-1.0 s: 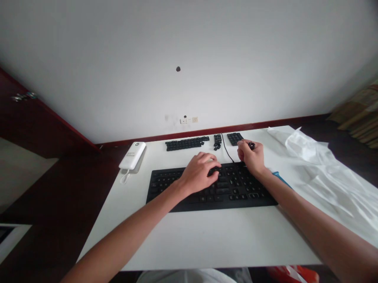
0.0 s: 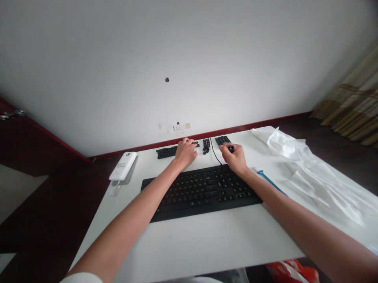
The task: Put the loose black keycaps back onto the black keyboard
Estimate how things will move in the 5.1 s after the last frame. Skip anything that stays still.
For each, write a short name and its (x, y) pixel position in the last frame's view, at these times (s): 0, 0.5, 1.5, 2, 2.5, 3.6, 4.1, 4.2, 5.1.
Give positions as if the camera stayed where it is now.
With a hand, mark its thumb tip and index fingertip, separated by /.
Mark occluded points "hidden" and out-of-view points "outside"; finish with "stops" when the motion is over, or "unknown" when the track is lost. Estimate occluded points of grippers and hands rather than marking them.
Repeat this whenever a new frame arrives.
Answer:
small black hand tool: (231, 149) (230, 149) (219, 164) (218, 167) (219, 168) (219, 169) (220, 155) (218, 157) (213, 162)
black keycap: (198, 145) (199, 146) (209, 173) (210, 176) (210, 176) (211, 178) (209, 177) hidden hidden
left hand: (196, 151)/(197, 147) (196, 144)/(198, 147) (208, 179)/(208, 177) (208, 179)/(209, 178) (206, 177)/(209, 176) (206, 179)/(208, 179) (206, 179)/(207, 178) (206, 179)/(207, 175) (205, 180)/(206, 169)
right hand: (221, 146)/(228, 157) (220, 147)/(228, 157) (211, 171)/(210, 172) (214, 176)/(210, 175) (214, 175)/(210, 175) (213, 176)/(211, 177) (204, 155)/(219, 165) (202, 156)/(217, 167) (199, 162)/(209, 175)

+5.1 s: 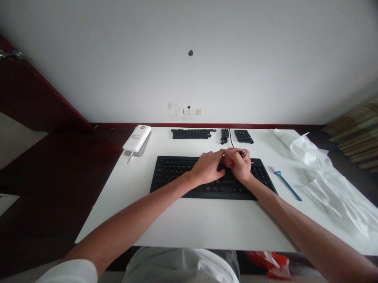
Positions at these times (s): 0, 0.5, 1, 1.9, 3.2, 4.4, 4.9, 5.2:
small black hand tool: (242, 153) (241, 154) (249, 149) (262, 141) (261, 142) (221, 125) stops
left hand: (223, 169)/(226, 159) (223, 169)/(225, 162) (223, 169)/(228, 166) (235, 187)/(233, 178) (190, 195)/(190, 167) (166, 131)/(164, 142) stops

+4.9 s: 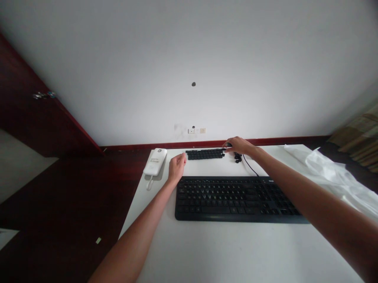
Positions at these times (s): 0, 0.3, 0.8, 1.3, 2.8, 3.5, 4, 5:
small black hand tool: (229, 145) (231, 144) (258, 169) (254, 176) (253, 176) (252, 176) (254, 175) (262, 172)
black keycap: (224, 149) (226, 148) (247, 172) (245, 178) (247, 180) (245, 179) (246, 180) (255, 180)
left hand: (185, 153)/(184, 164) (186, 154)/(184, 165) (186, 154)/(184, 165) (186, 154)/(185, 165) (186, 156)/(185, 165) (187, 156)/(185, 165) (187, 156)/(185, 165) (202, 167)/(203, 167)
right hand: (226, 151)/(224, 149) (228, 149)/(227, 148) (248, 174)/(245, 172) (246, 180)/(241, 178) (246, 180)/(245, 182) (246, 180)/(242, 179) (247, 180)/(245, 179) (255, 180)/(253, 179)

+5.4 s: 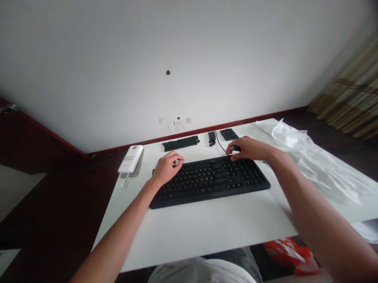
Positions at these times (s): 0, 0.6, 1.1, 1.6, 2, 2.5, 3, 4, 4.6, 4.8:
small black hand tool: (235, 149) (231, 150) (229, 151) (233, 148) (231, 153) (232, 153) (234, 151) (226, 153) stops
black keycap: (222, 160) (223, 160) (221, 160) hidden hidden hidden hidden (216, 160) stops
left hand: (182, 161)/(185, 162) (182, 161)/(185, 163) (183, 162)/(185, 164) (182, 162)/(185, 164) (182, 162)/(185, 164) (182, 162)/(185, 164) (192, 166)/(195, 167) (210, 162)/(211, 164) (207, 163)/(207, 164) (207, 163)/(207, 164)
right hand: (231, 157)/(228, 155) (225, 160)/(223, 159) (223, 160)/(222, 160) (225, 155)/(227, 156) (225, 161)/(219, 160) (228, 163)/(226, 161) (229, 161)/(228, 160) (220, 160)/(217, 160) stops

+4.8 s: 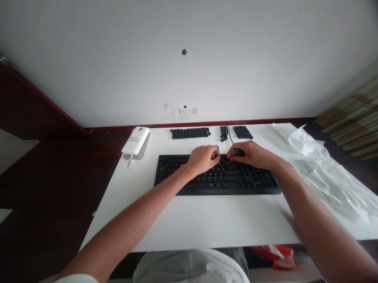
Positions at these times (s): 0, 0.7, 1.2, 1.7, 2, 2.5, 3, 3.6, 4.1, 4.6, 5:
small black hand tool: (239, 153) (240, 151) (260, 135) (246, 141) (244, 143) (245, 144) (243, 143) hidden hidden hidden hidden
right hand: (232, 158)/(228, 157) (231, 158)/(229, 157) (244, 128)/(254, 143) (230, 139)/(243, 151) (228, 140)/(241, 153) (228, 141)/(240, 153) (227, 141)/(239, 152) (240, 133)/(250, 143) stops

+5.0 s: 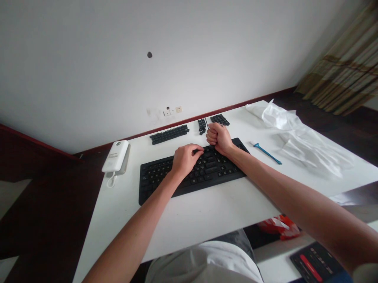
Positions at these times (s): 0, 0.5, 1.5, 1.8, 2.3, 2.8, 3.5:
small black hand tool: hidden hidden (210, 131) (206, 134) (205, 136) (221, 125) (211, 132)
left hand: (203, 152)/(204, 151) (203, 152)/(206, 152) (193, 150)/(193, 153) stops
right hand: (207, 124)/(219, 132) (206, 125)/(219, 132) (195, 133)/(209, 140) (191, 135)/(206, 143) (190, 136)/(205, 145) (204, 128)/(219, 135) (196, 135)/(210, 142)

